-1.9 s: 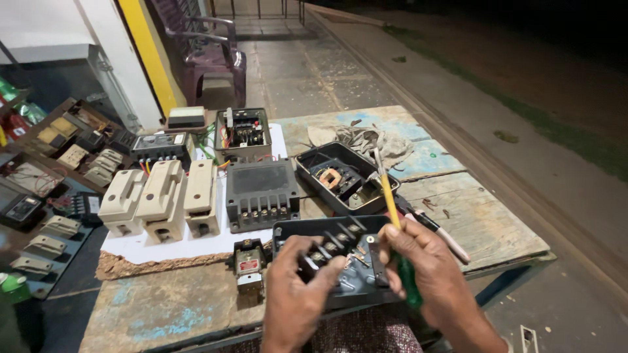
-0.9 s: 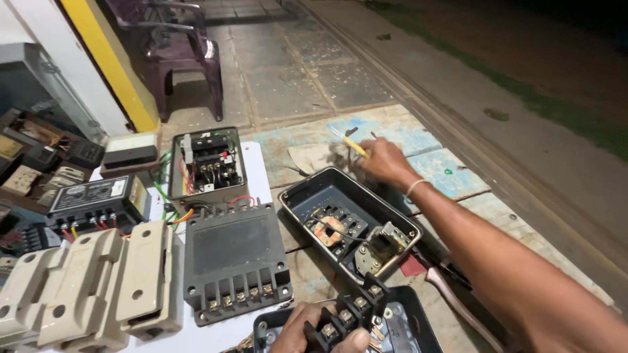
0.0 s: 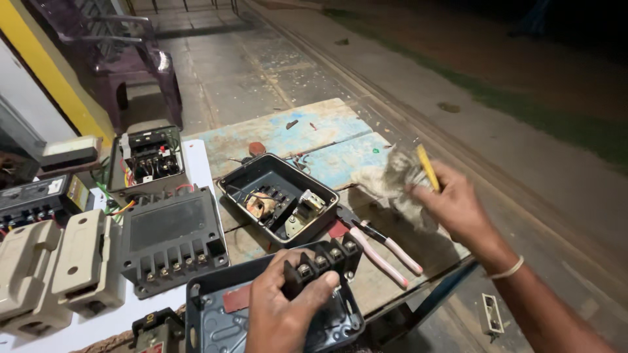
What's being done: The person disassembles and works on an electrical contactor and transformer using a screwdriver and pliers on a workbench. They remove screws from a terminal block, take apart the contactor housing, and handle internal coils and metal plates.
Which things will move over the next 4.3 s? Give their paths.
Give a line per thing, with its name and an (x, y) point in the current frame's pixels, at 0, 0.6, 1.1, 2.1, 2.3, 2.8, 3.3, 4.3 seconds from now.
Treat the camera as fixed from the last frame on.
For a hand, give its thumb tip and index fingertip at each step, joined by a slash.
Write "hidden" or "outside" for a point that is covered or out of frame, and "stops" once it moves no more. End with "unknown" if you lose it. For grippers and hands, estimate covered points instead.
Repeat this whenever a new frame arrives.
black contactor terminal block: (322, 265) (329, 256) (311, 255) (291, 260) (259, 267) (222, 268) (181, 267) (200, 273)
yellow and green screwdriver: (430, 172) (406, 217) (378, 240) (397, 232) (410, 212) (311, 254) (307, 305) (300, 318)
grey cloth rag: (397, 184) (393, 203) (365, 240) stops
pink-handled pliers: (375, 242) (375, 242) (353, 235) (371, 222) (361, 235) stops
left hand: (330, 282)/(324, 267) (338, 270)/(331, 261) (321, 265)/(315, 256) (291, 259)/(290, 248) (237, 259)/(252, 250) (171, 268)/(221, 254) (121, 278)/(179, 254) (157, 273)/(189, 263)
right hand: (412, 190)/(408, 180) (398, 236)/(406, 202) (370, 264)/(388, 249) (386, 251)/(397, 230) (392, 222)/(407, 215) (310, 245)/(288, 237) (330, 332)/(321, 294) outside/(321, 308)

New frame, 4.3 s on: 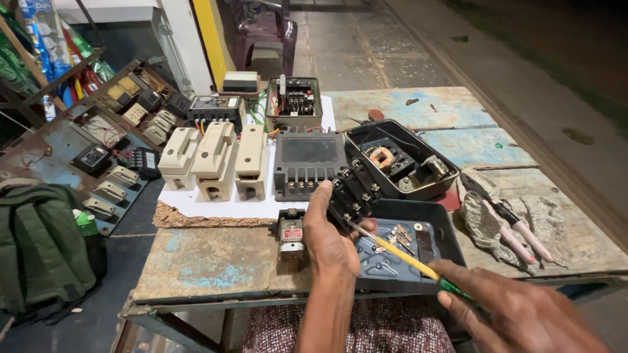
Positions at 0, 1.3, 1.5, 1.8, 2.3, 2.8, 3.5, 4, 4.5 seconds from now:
black contactor terminal block: (353, 196) (355, 197) (355, 195) (355, 194) (358, 192) (364, 196) (378, 199) (374, 199) (361, 197)
yellow and green screwdriver: (420, 267) (429, 262) (428, 260) (428, 259) (431, 263) (431, 265) (433, 276) (427, 278) (440, 273)
left hand: (324, 185)/(343, 187) (310, 182)/(358, 187) (310, 181)/(358, 187) (311, 180)/(357, 188) (313, 180)/(359, 187) (330, 178)/(358, 187) (361, 181)/(370, 208) (355, 185)/(372, 199) (318, 176)/(362, 189)
right hand: (446, 305)/(439, 266) (458, 299)/(469, 268) (460, 297)/(467, 263) (462, 297)/(468, 261) (464, 303)/(469, 271) (462, 303)/(473, 275) (450, 306)/(458, 270) (441, 305)/(451, 277) (464, 307)/(470, 278)

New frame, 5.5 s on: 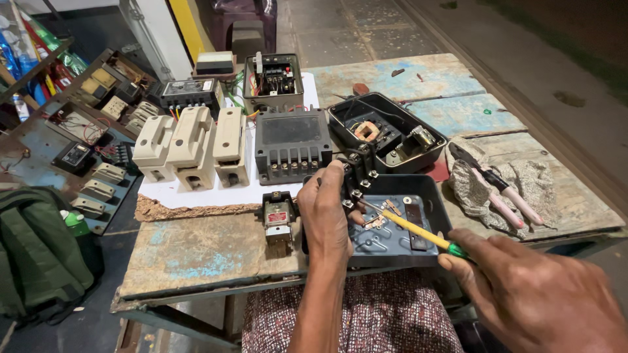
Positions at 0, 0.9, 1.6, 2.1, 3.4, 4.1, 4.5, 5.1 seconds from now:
black contactor terminal block: (356, 176) (357, 176) (337, 177) (339, 177) (364, 178) (338, 177) (341, 178) (344, 180)
yellow and green screwdriver: (432, 237) (434, 248) (433, 232) (427, 234) (429, 231) (444, 223) (440, 223) (438, 220)
left hand: (334, 162)/(346, 185) (336, 160)/(354, 171) (291, 154)/(343, 164) (300, 153)/(342, 167) (346, 163)/(356, 191) (298, 154)/(344, 164) (303, 153)/(345, 165) (318, 155)/(348, 165)
right hand: (454, 271)/(458, 232) (461, 276)/(458, 245) (466, 278)/(458, 234) (462, 280)/(455, 237) (461, 267)/(453, 227) (470, 259)/(465, 225) (461, 260)/(460, 221) (463, 256)/(463, 215)

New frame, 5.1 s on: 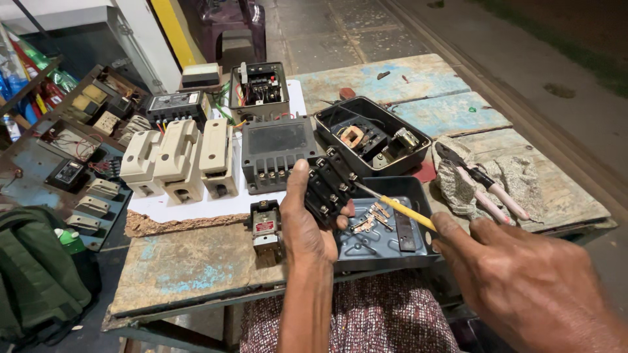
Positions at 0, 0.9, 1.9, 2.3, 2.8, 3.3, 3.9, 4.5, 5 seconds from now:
black contactor terminal block: (328, 186) (350, 185) (331, 187) (330, 188) (339, 187) (341, 188) (345, 189) (345, 187) (348, 185)
yellow and green screwdriver: (424, 221) (428, 222) (395, 230) (390, 232) (401, 237) (393, 233) (396, 231) (406, 230) (411, 233)
left hand: (301, 163)/(332, 171) (341, 177)/(346, 190) (295, 173)/(321, 176) (296, 174)/(320, 176) (310, 175)/(328, 178) (299, 165)/(338, 178) (299, 165)/(344, 185) (317, 172)/(339, 182) (326, 176)/(334, 205)
right hand: (449, 256)/(448, 215) (460, 255)/(450, 220) (426, 266)/(423, 228) (424, 270)/(425, 233) (433, 274)/(431, 233) (424, 277)/(428, 238) (416, 264)/(436, 242) (432, 261)/(437, 231) (450, 275)/(435, 227)

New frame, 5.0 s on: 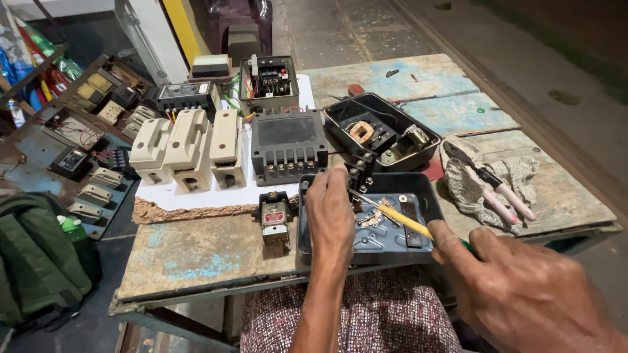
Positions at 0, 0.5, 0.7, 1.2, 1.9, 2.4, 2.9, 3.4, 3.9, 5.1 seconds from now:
black contactor terminal block: (357, 178) (344, 179) (345, 179) (345, 182) (351, 181) (360, 181) (348, 182) (341, 182) (343, 185) (353, 184)
yellow and green screwdriver: (418, 227) (418, 220) (424, 218) (407, 220) (418, 222) (424, 219) (417, 217) (413, 210) (410, 211) (422, 214)
left hand: (335, 169)/(342, 197) (313, 162)/(341, 172) (305, 160)/(341, 167) (307, 162)/(341, 172) (330, 166)/(345, 182) (339, 169)/(352, 191) (322, 168)/(338, 172) (306, 161)/(341, 171) (313, 164)/(332, 171) (334, 178)/(340, 198)
right hand: (456, 270)/(442, 222) (446, 258)/(437, 222) (452, 255)/(445, 213) (430, 260)/(427, 216) (443, 259)/(434, 222) (458, 260)/(451, 214) (448, 249)/(446, 222) (443, 253)/(435, 206) (441, 254)/(434, 210) (461, 259)/(452, 218)

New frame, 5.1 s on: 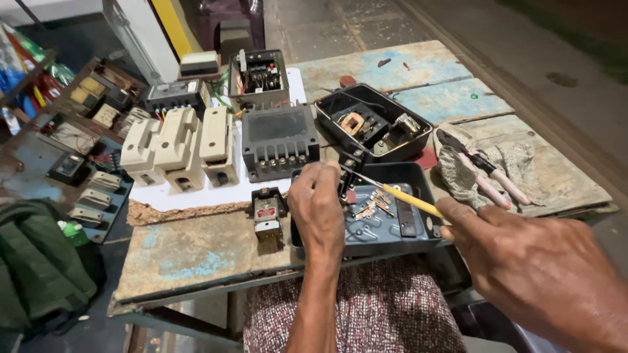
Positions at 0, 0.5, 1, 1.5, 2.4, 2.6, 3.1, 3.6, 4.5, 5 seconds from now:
black contactor terminal block: (346, 175) (329, 180) (331, 179) (338, 178) (345, 175) (351, 167) (392, 180) (387, 199) (228, 195) (209, 218)
yellow and green screwdriver: (418, 203) (419, 194) (414, 193) (425, 195) (422, 199) (470, 183) (411, 150) (395, 139) (355, 193) (360, 213)
blue-grey metal box lid: (365, 211) (365, 211) (365, 211) (365, 211) (365, 211) (365, 211) (365, 211) (365, 211) (344, 215) (345, 217)
left hand: (328, 170)/(335, 189) (298, 160)/(329, 164) (299, 158)/(334, 162) (317, 163)/(334, 174) (325, 168)/(340, 186) (331, 160)/(342, 182) (415, 221)/(358, 140) (392, 248)/(350, 144) (257, 204)/(197, 193) (237, 224)/(175, 218)
right hand: (458, 246)/(449, 205) (447, 229)/(445, 198) (437, 233)/(433, 190) (456, 220)/(457, 196) (456, 226)/(458, 217) (479, 197)/(473, 206) (421, 159)/(401, 155) (413, 179)/(389, 164) (371, 209)/(372, 183) (384, 229)/(378, 211)

